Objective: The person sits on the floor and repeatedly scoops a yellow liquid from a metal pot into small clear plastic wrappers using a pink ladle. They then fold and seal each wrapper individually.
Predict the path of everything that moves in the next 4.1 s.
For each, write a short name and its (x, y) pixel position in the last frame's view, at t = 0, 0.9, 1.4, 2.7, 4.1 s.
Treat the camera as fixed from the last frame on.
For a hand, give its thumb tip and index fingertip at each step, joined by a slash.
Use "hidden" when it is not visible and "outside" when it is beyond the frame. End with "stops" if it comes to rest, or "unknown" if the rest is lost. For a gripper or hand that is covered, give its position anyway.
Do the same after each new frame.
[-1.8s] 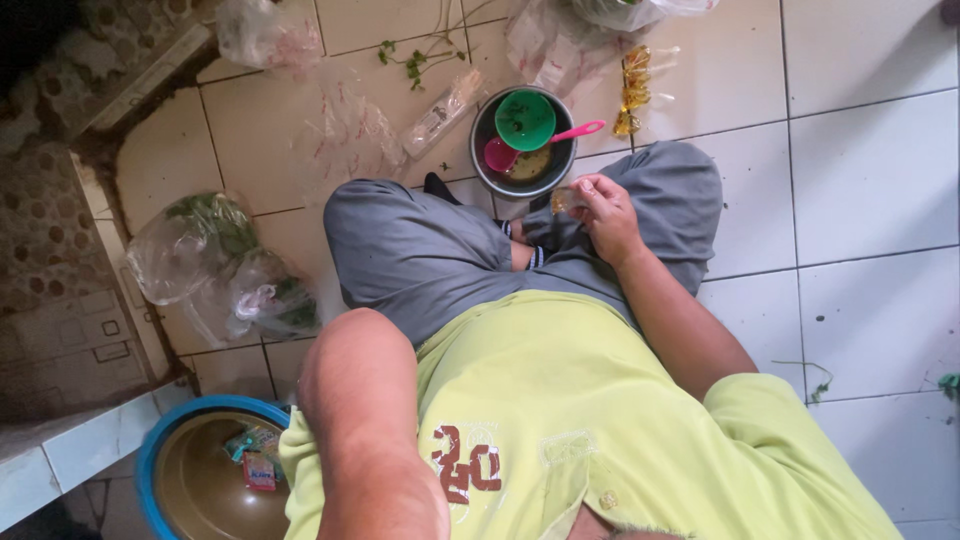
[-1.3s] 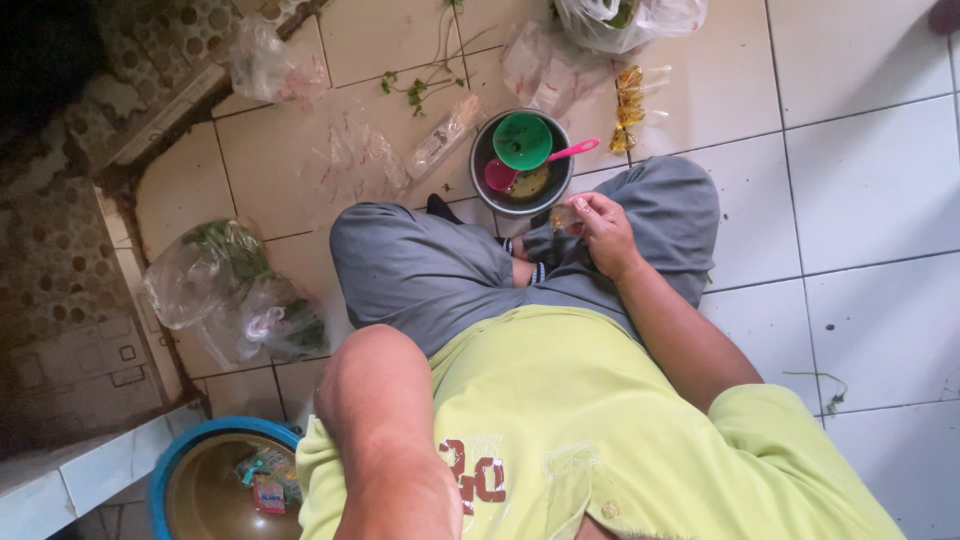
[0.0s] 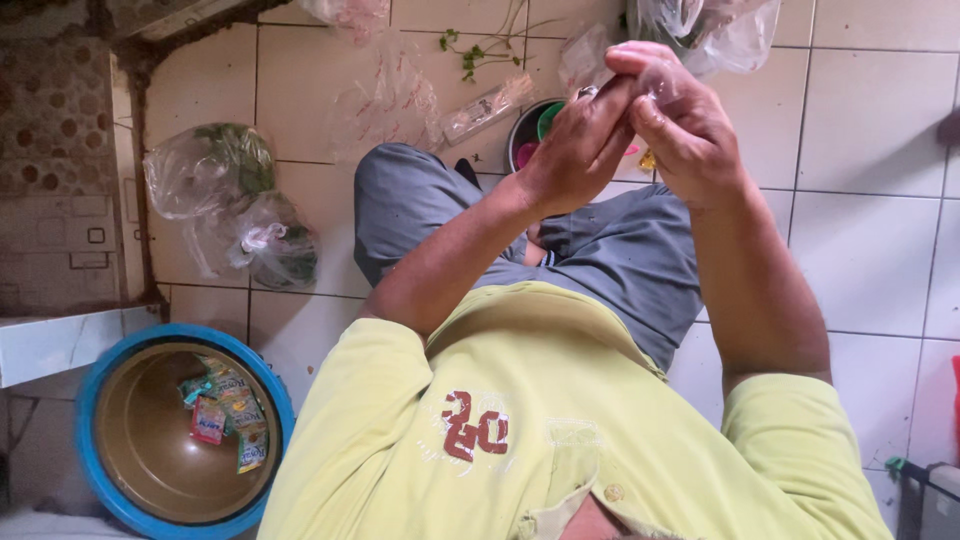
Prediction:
small clear pouch of yellow liquid: (642, 93) (635, 113) (606, 145) (608, 186) (599, 188)
left hand: (637, 115)/(642, 70) (619, 121)/(648, 115) (606, 118)/(632, 119) (609, 197)/(614, 190) (585, 167)/(604, 167)
right hand: (639, 105)/(615, 62) (665, 74)/(649, 97) (665, 76)/(636, 82) (626, 148)/(620, 171) (636, 194)/(623, 170)

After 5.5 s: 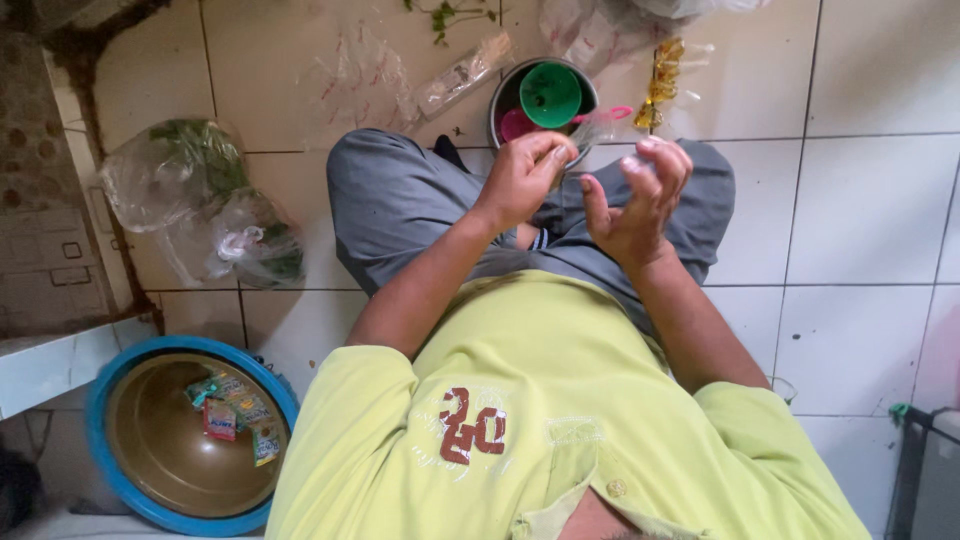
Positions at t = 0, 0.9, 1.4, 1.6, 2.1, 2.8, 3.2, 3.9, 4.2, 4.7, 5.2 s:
small clear pouch of yellow liquid: (574, 147) (585, 155) (542, 158) (532, 116) (538, 200) (523, 168) (543, 185) (538, 171) (526, 163) (537, 152) (543, 154)
left hand: (567, 150)/(574, 153) (574, 165)/(582, 140) (531, 149)/(544, 138) (520, 132)/(529, 134) (514, 200)/(523, 188) (519, 176)/(518, 169) (533, 197)/(540, 191) (537, 181)/(535, 175) (526, 171)/(523, 173) (536, 164)/(542, 166) (538, 167)/(544, 168)
right hand: (584, 178)/(618, 151) (591, 139)/(603, 140) (554, 165)/(549, 150) (526, 176)/(525, 167) (542, 167)/(539, 157) (525, 163)/(526, 172) (541, 170)/(544, 167) (541, 170)/(541, 172) (534, 166)/(536, 167) (541, 172)/(540, 179) (546, 181)/(546, 173)

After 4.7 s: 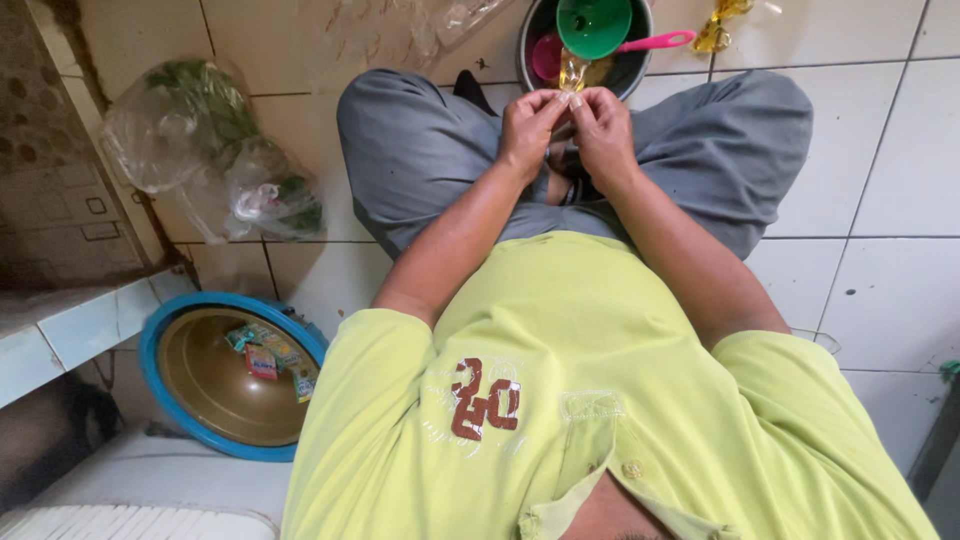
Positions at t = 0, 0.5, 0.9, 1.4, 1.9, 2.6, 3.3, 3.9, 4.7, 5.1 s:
small clear pouch of yellow liquid: (571, 73) (579, 77) (580, 75) (576, 73) (593, 109) (600, 106) (604, 118) (573, 115) (553, 119) (556, 125)
left hand: (570, 88)/(576, 91) (572, 92)/(579, 93) (574, 91)/(583, 91) (563, 95)/(584, 91) (589, 110)/(590, 102) (601, 103)/(603, 103) (609, 95)/(619, 84) (575, 85)/(585, 80) (559, 93)/(568, 102) (567, 98)/(574, 105)
right hand: (575, 97)/(573, 105) (581, 110)/(582, 101) (584, 107)/(585, 100) (583, 103)/(587, 97) (602, 108)/(603, 105) (609, 96)/(621, 89) (619, 91)/(624, 88) (586, 98)/(592, 94) (562, 114)/(572, 98) (574, 103)/(582, 95)

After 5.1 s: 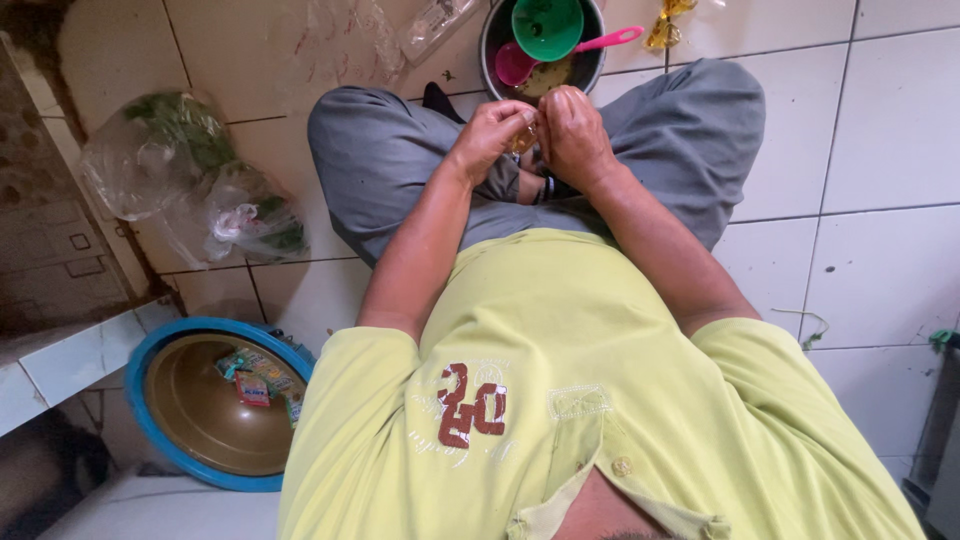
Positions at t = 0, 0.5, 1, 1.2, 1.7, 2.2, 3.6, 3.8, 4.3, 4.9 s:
small clear pouch of yellow liquid: (523, 139) (553, 140) (552, 149) (543, 151) (554, 166) (580, 167) (586, 199) (586, 199) (586, 199) (595, 169)
left hand: (532, 113)/(540, 120) (567, 135)/(568, 123) (563, 147)/(564, 140) (549, 145)/(557, 150) (561, 168)/(560, 161) (580, 176)/(575, 169) (592, 197)/(594, 195) (605, 216)/(611, 206) (595, 195)/(603, 184) (582, 175)/(589, 171)
right hand: (538, 117)/(545, 109) (576, 127)/(582, 124) (571, 151)/(568, 131) (555, 155)/(545, 127) (568, 166)/(566, 172) (593, 168)/(592, 168) (625, 205)/(617, 207) (637, 218)/(629, 224) (625, 195)/(621, 205) (606, 189)/(595, 194)

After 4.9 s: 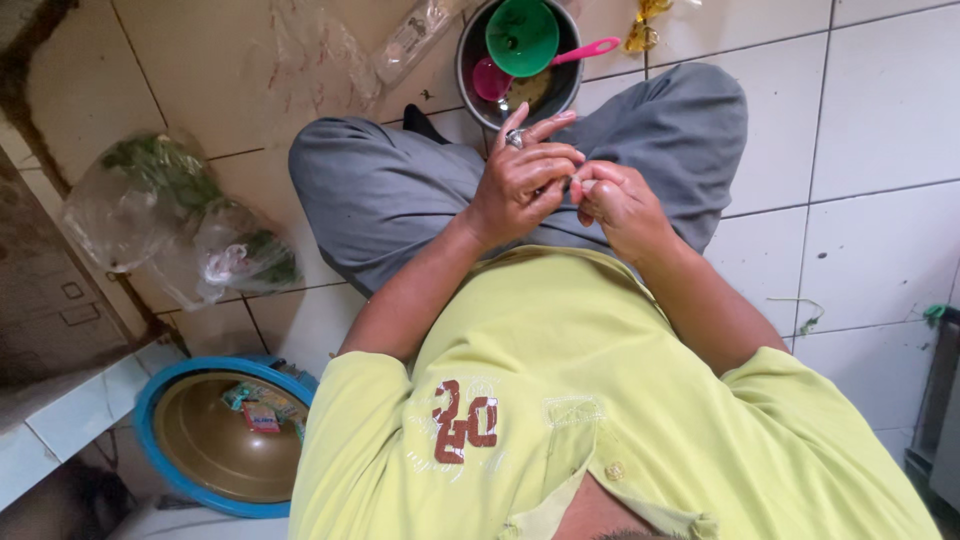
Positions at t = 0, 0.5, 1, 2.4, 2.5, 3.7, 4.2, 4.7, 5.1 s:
small clear pouch of yellow liquid: (571, 183) (585, 145) (683, 69) (665, 37) stops
empty clear plastic wrapper: hidden hidden hidden hidden (434, 11) (536, 104) (541, 127) (554, 140) (556, 136)
left hand: (563, 180)/(569, 176) (573, 149)/(579, 132) (405, 97)/(414, 100) unknown
right hand: (588, 190)/(577, 196) (598, 153)/(585, 156) (711, 55)/(698, 62) (579, 83)/(581, 74) (579, 76)/(581, 67) (574, 82)/(575, 106) (554, 114)/(559, 134) (571, 130)/(566, 119) (562, 117)/(561, 116)

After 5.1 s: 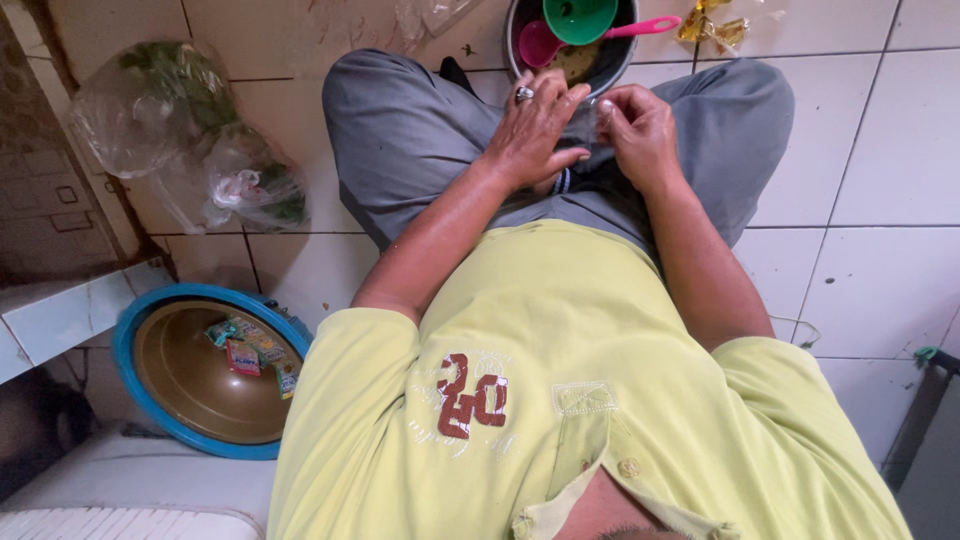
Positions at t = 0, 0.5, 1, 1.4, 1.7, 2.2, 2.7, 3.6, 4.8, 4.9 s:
empty clear plastic wrapper: (591, 123) (598, 68) (563, 94) (552, 107) (560, 114) (563, 102) (556, 103) (570, 93) (577, 99) (582, 107)
left hand: (579, 152)/(579, 88) (576, 121)/(575, 95) (560, 94)/(558, 88) (549, 98)/(554, 91) (554, 104)/(555, 108) (542, 101)/(547, 109) (554, 106)/(549, 97) (563, 97)/(559, 94) (578, 107)/(575, 102) (569, 131)/(573, 85)
right hand: (599, 106)/(598, 105) (582, 110)/(580, 96) (570, 94)/(573, 82) (564, 104)/(569, 90) (559, 103)/(564, 91) (576, 102)/(578, 92) (572, 107)/(577, 98) (579, 87)/(587, 85) (580, 91)/(590, 91) (583, 98)/(592, 93)

